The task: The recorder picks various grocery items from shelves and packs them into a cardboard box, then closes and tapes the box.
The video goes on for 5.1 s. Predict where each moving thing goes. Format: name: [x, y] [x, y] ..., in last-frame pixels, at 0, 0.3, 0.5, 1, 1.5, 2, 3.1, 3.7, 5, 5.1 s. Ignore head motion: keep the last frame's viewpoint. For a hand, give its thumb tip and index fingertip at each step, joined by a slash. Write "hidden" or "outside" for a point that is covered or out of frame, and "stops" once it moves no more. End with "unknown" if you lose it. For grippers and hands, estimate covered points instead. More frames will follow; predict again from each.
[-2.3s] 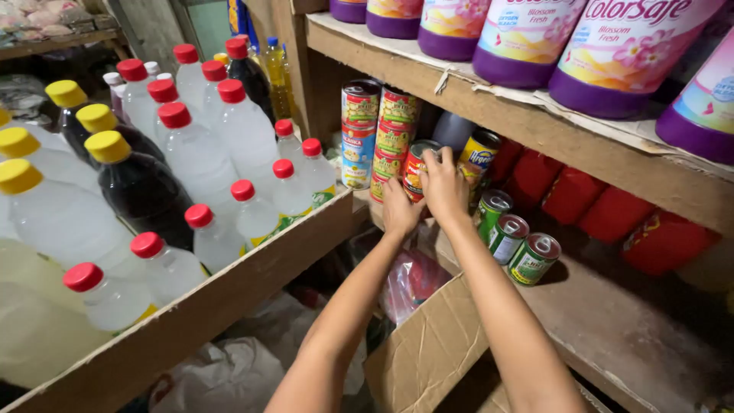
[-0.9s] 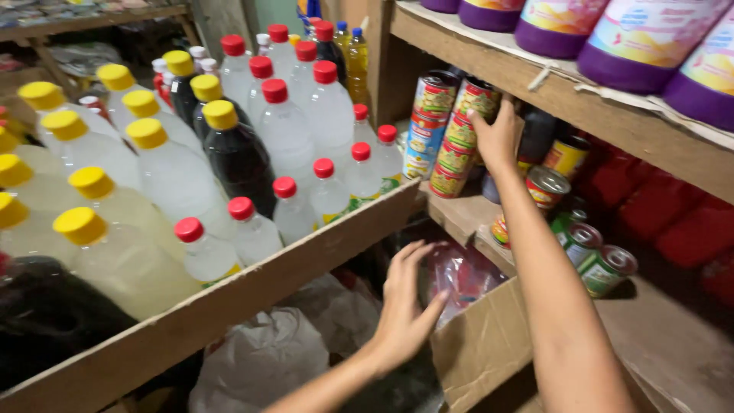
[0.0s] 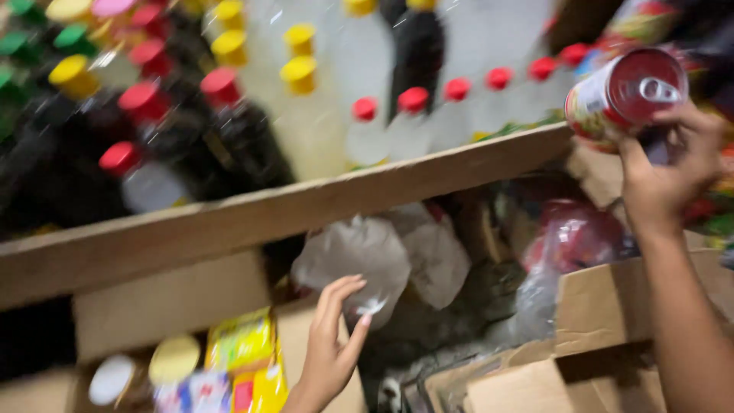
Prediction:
small red and green pull-tab can: [625, 98] [421, 212] [305, 311] [154, 393] [176, 368] [188, 366] [134, 387] stops
small red and green pull-tab can: hidden hidden hidden hidden hidden hidden hidden [648, 69] [290, 341] [257, 367]
left hand: [365, 318]/[361, 286] [327, 351]/[319, 310] [275, 375]/[269, 326] outside/[134, 404] [161, 378]/[160, 379] [170, 375]/[168, 371] [353, 362]/[358, 347] [434, 341]/[442, 326] [265, 412]/[213, 362] outside/[179, 373]
right hand: [617, 139]/[659, 129] [441, 244]/[461, 212] [336, 329]/[328, 311] outside outside/[211, 400] [214, 411]/[219, 396] [531, 220]/[534, 210] [643, 78]/[678, 57] unknown

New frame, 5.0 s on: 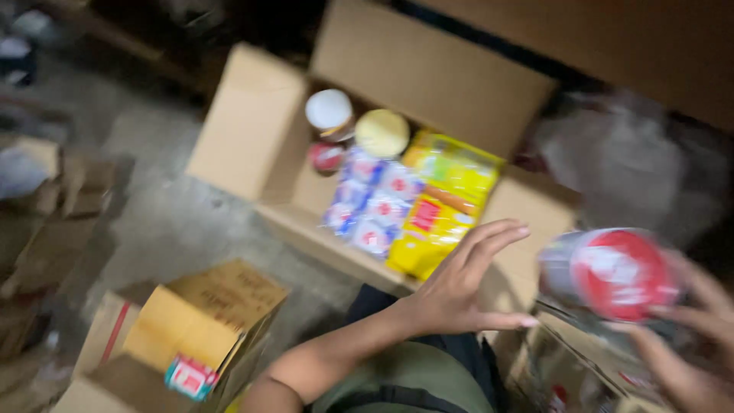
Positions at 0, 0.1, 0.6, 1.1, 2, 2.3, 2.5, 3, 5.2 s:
small red and green pull-tab can: [327, 157] [327, 157] [327, 157] [337, 135] [334, 148] [331, 153] [329, 156] [322, 167] [322, 167]
small red and green pull-tab can: [557, 258] [496, 249] [300, 170] [320, 173] [319, 159] [314, 154] [317, 155] [311, 180] hidden
left hand: [527, 311]/[520, 228] [485, 300]/[471, 206] [328, 190]/[300, 153] [331, 191]/[317, 164] [328, 178]/[311, 152] [338, 182]/[312, 156] [325, 170]/[314, 160] [325, 177]/[313, 163] [492, 308]/[500, 299]

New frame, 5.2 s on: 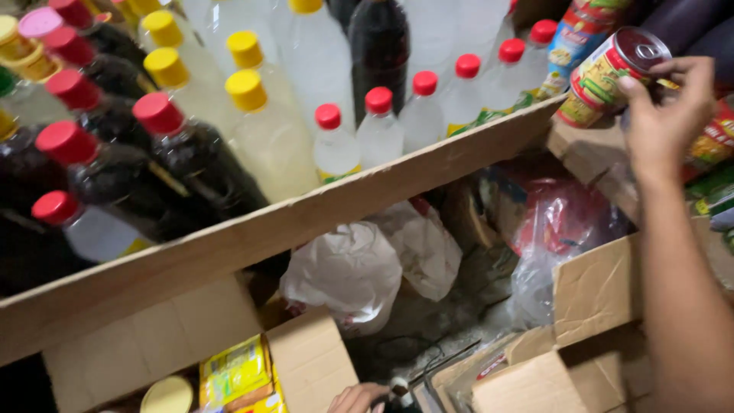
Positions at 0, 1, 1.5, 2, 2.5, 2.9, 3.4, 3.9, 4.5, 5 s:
small red and green pull-tab can: [619, 67] outside outside outside outside outside outside outside outside outside
left hand: [381, 406]/[379, 392] outside outside outside outside outside/[142, 407] outside/[135, 412] [161, 408]/[151, 398] outside outside
right hand: [630, 93]/[663, 76] outside outside outside outside outside outside outside outside outside/[182, 385]

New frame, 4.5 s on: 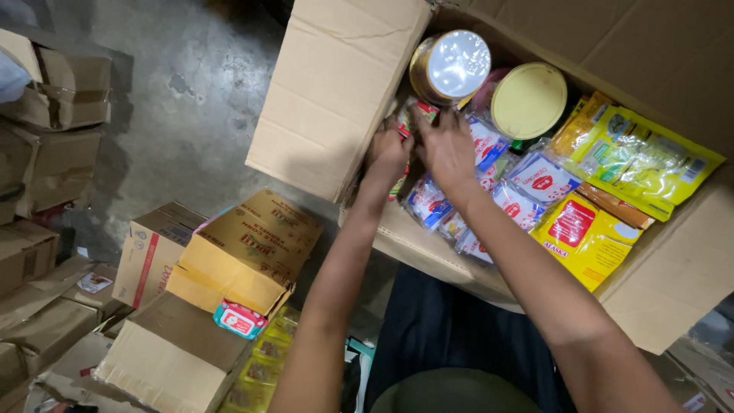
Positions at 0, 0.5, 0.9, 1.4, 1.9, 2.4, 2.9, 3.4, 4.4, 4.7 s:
small red and green pull-tab can: [396, 187] [382, 178] [373, 172] [375, 179] [376, 187] stops
strip of blue and white sachets: [473, 161] [473, 161] [473, 161] [465, 184] [580, 242] [538, 228] [550, 233] [541, 224] stops
white and red plastic packet: hidden [477, 186] [477, 186] [466, 188] [456, 189] [448, 190] [461, 187] [452, 205] hidden hidden
left hand: [413, 137]/[392, 112] [393, 173]/[390, 161] [404, 191]/[404, 185] [403, 195]/[401, 182] [476, 182]/[446, 153] [463, 174]/[419, 148] [496, 200]/[437, 164] [475, 200]/[431, 158] [532, 255]/[542, 217] [537, 262]/[554, 231]
right hand: [416, 148]/[420, 100] [415, 136]/[440, 114] [405, 165]/[413, 139] [414, 205]/[427, 199] [512, 252]/[526, 249] [480, 246]/[489, 214] [499, 261]/[513, 226] outside outside outside

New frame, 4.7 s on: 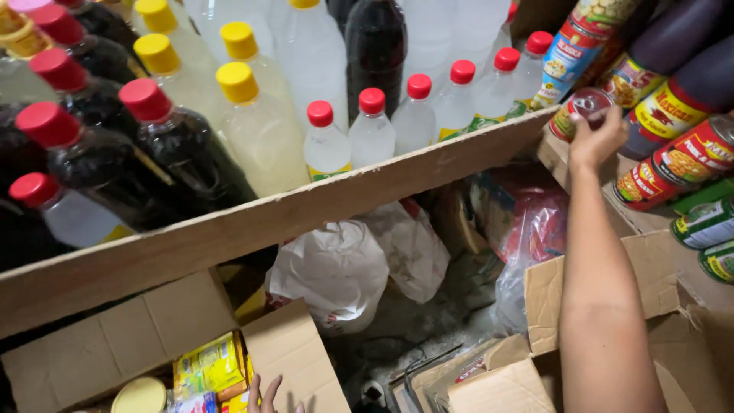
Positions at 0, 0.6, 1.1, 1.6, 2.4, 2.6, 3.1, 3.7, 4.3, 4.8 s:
small red and green pull-tab can: [580, 114] [434, 249] outside outside outside outside outside outside outside outside
white and red plastic packet: hidden outside outside outside outside outside [191, 411] outside outside outside
left hand: [299, 401]/[276, 379] outside/[284, 386] outside/[241, 401] outside outside outside outside outside outside outside

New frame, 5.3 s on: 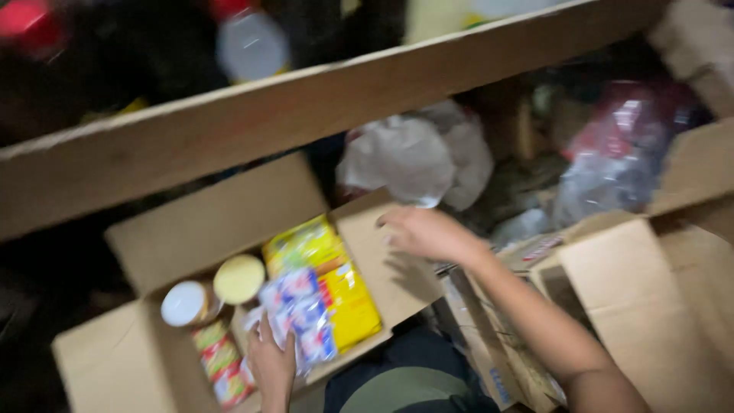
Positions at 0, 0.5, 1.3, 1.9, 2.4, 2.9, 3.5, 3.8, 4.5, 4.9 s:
red and green can with white back label: hidden hidden outside hidden hidden [490, 185] [249, 336] [261, 324] [272, 320] [278, 308]
white and red plastic packet: [262, 330] hidden hidden hidden [295, 332] stops
left hand: [292, 334]/[263, 314] [404, 297]/[392, 263] [374, 286]/[365, 269] unknown
right hand: [387, 243]/[381, 227] outside outside unknown

